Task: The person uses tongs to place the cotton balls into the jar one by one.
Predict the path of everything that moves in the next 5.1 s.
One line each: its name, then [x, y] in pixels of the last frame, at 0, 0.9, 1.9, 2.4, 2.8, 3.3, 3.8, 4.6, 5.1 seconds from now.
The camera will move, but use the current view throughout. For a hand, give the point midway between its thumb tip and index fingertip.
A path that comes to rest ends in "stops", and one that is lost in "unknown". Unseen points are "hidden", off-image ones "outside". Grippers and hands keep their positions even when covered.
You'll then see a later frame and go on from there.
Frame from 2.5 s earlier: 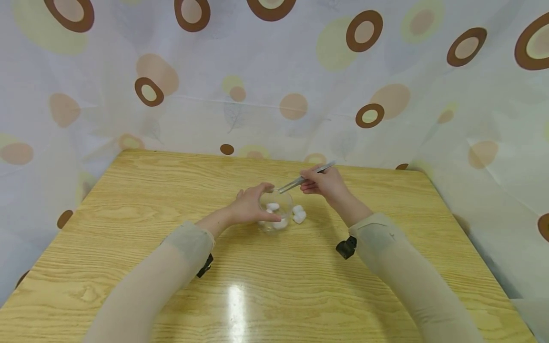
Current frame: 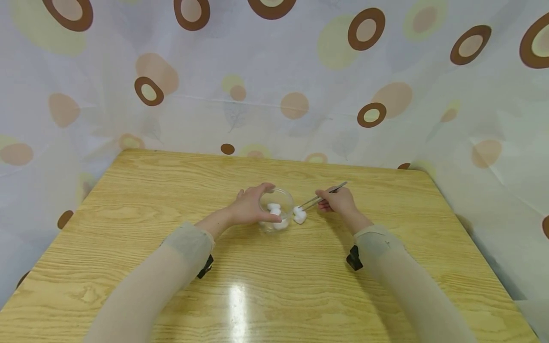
metal tongs: [323, 196] [326, 191] [335, 181] [332, 175] [322, 177] [313, 181] [311, 184] [311, 184] [326, 186]
white cotton ball: [300, 217] [298, 202] [305, 189] [299, 185] [289, 189] [282, 193] [281, 196] [277, 208] hidden
right hand: [322, 192] [326, 187] [336, 176] [332, 172] [322, 174] [314, 177] [313, 179] [312, 181] [325, 182]

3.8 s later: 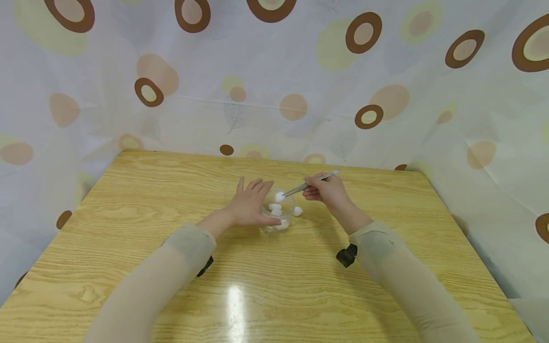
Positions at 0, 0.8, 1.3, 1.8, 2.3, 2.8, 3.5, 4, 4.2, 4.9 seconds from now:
metal tongs: [310, 184] [309, 184] [324, 186] [325, 195] [322, 198] [318, 198] [324, 193] [327, 189] [328, 187] [332, 180]
clear glass jar: [277, 212] [271, 208] [268, 205] [266, 205] [267, 205] [266, 205] [266, 205] [266, 205] [266, 205] [274, 207]
white cotton ball: [280, 196] [276, 208] hidden hidden hidden hidden hidden hidden hidden hidden
white cotton ball: [298, 212] [298, 212] [298, 212] [298, 212] [298, 212] [295, 209] [298, 201] [300, 197] [301, 195] [305, 186]
right hand: [311, 179] [311, 181] [323, 182] [325, 191] [321, 194] [318, 194] [323, 189] [325, 185] [326, 184] [331, 175]

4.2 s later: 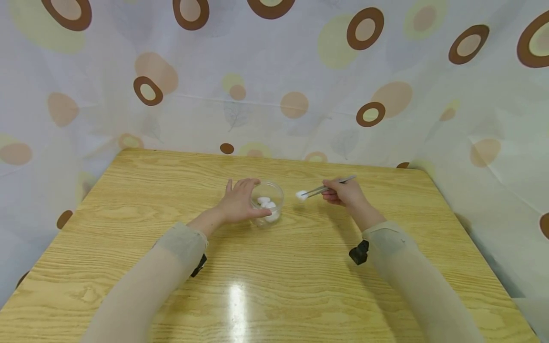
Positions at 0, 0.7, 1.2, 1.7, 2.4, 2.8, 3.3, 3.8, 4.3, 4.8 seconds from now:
metal tongs: [329, 186] [333, 179] [332, 175] [326, 175] [320, 180] stops
clear glass jar: [267, 204] [274, 206] [280, 206] [284, 207] hidden hidden hidden hidden hidden [289, 208]
white cotton ball: [302, 194] [306, 185] [302, 183] [296, 184] [291, 190] [290, 190] [290, 190] [289, 192] [289, 192] [287, 204]
left hand: [272, 195] [280, 197] [286, 197] [290, 197] unknown
right hand: [327, 183] [332, 174] [331, 171] [325, 172] [319, 176] stops

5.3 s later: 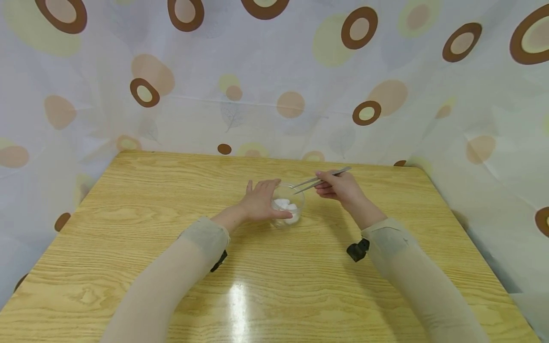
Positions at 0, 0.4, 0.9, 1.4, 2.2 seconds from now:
metal tongs: [322, 179] [328, 179] [338, 186] [339, 191] [330, 204]
left hand: [292, 195] [288, 190] [273, 188] [267, 189] unknown
right hand: [321, 175] [327, 174] [335, 186] [338, 191] [333, 194]

